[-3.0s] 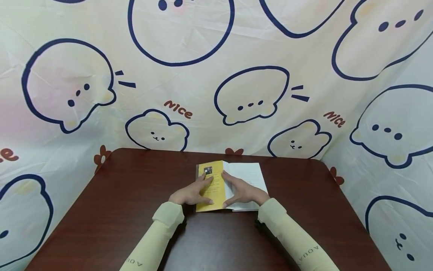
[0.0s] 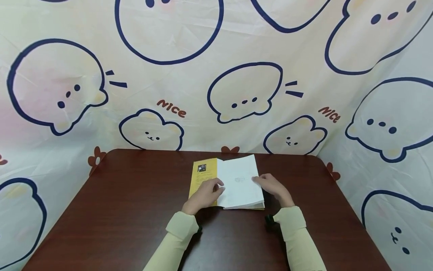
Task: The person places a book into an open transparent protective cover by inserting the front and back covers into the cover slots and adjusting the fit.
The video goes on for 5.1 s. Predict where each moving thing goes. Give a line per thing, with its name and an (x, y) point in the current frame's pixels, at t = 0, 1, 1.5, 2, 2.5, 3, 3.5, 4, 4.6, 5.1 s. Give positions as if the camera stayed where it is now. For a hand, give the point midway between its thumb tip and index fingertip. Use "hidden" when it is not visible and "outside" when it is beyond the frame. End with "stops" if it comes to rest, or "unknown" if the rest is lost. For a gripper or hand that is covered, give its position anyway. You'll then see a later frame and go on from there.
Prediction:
yellow paperback book: (226, 183) (221, 182) (222, 181) (220, 180) (217, 180) (217, 180) (216, 181) (217, 181) (215, 181) (211, 181)
left hand: (220, 188) (219, 168) (207, 166) (199, 167) (187, 174) (183, 181) (185, 185) (194, 176) (231, 164) (231, 169)
right hand: (251, 180) (219, 168) (239, 159) (236, 166) (233, 166) (233, 166) (236, 165) (235, 166) (230, 165) (232, 173)

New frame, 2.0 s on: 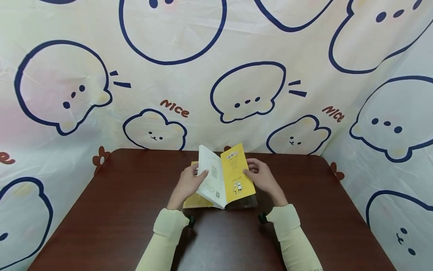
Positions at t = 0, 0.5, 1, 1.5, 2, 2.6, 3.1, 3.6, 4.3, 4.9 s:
yellow paperback book: (223, 179) (220, 179) (220, 180) (219, 181) (220, 180) (218, 180) (214, 180) (212, 180) (206, 182) (201, 183)
transparent plastic book cover: (244, 202) (244, 202) (244, 202) (244, 202) (244, 202) (244, 202) (244, 202) (242, 185) stops
left hand: (202, 167) (190, 173) (187, 181) (188, 184) (197, 176) (234, 163) (234, 169) (228, 171) unknown
right hand: (239, 166) (236, 165) (236, 165) (239, 165) (238, 165) (233, 165) (235, 172) (232, 189) stops

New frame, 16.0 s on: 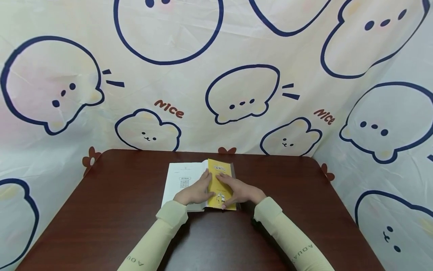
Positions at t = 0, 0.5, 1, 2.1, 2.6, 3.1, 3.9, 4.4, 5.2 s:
yellow paperback book: (200, 185) (200, 186) (200, 186) (200, 186) (200, 185) (197, 183) (185, 186) stops
transparent plastic book cover: (233, 184) (231, 185) (231, 185) (233, 186) (233, 185) (225, 176) (190, 183) (184, 184) (184, 188)
left hand: (209, 183) (208, 184) (209, 185) (207, 179) (207, 179) (203, 174) (180, 168) (166, 178) (171, 187)
right hand: (214, 191) (211, 190) (210, 190) (228, 177) (226, 178) (216, 166) (184, 187) (184, 191) (182, 194)

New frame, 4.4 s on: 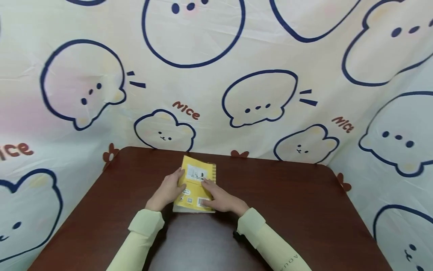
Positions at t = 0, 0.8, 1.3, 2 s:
yellow paperback book: (196, 185) (195, 188) (211, 191) (229, 196)
transparent plastic book cover: (197, 184) (196, 188) (212, 191) (230, 196)
left hand: (180, 177) (184, 186) (201, 191) (219, 197)
right hand: (196, 191) (195, 194) (209, 197) (228, 202)

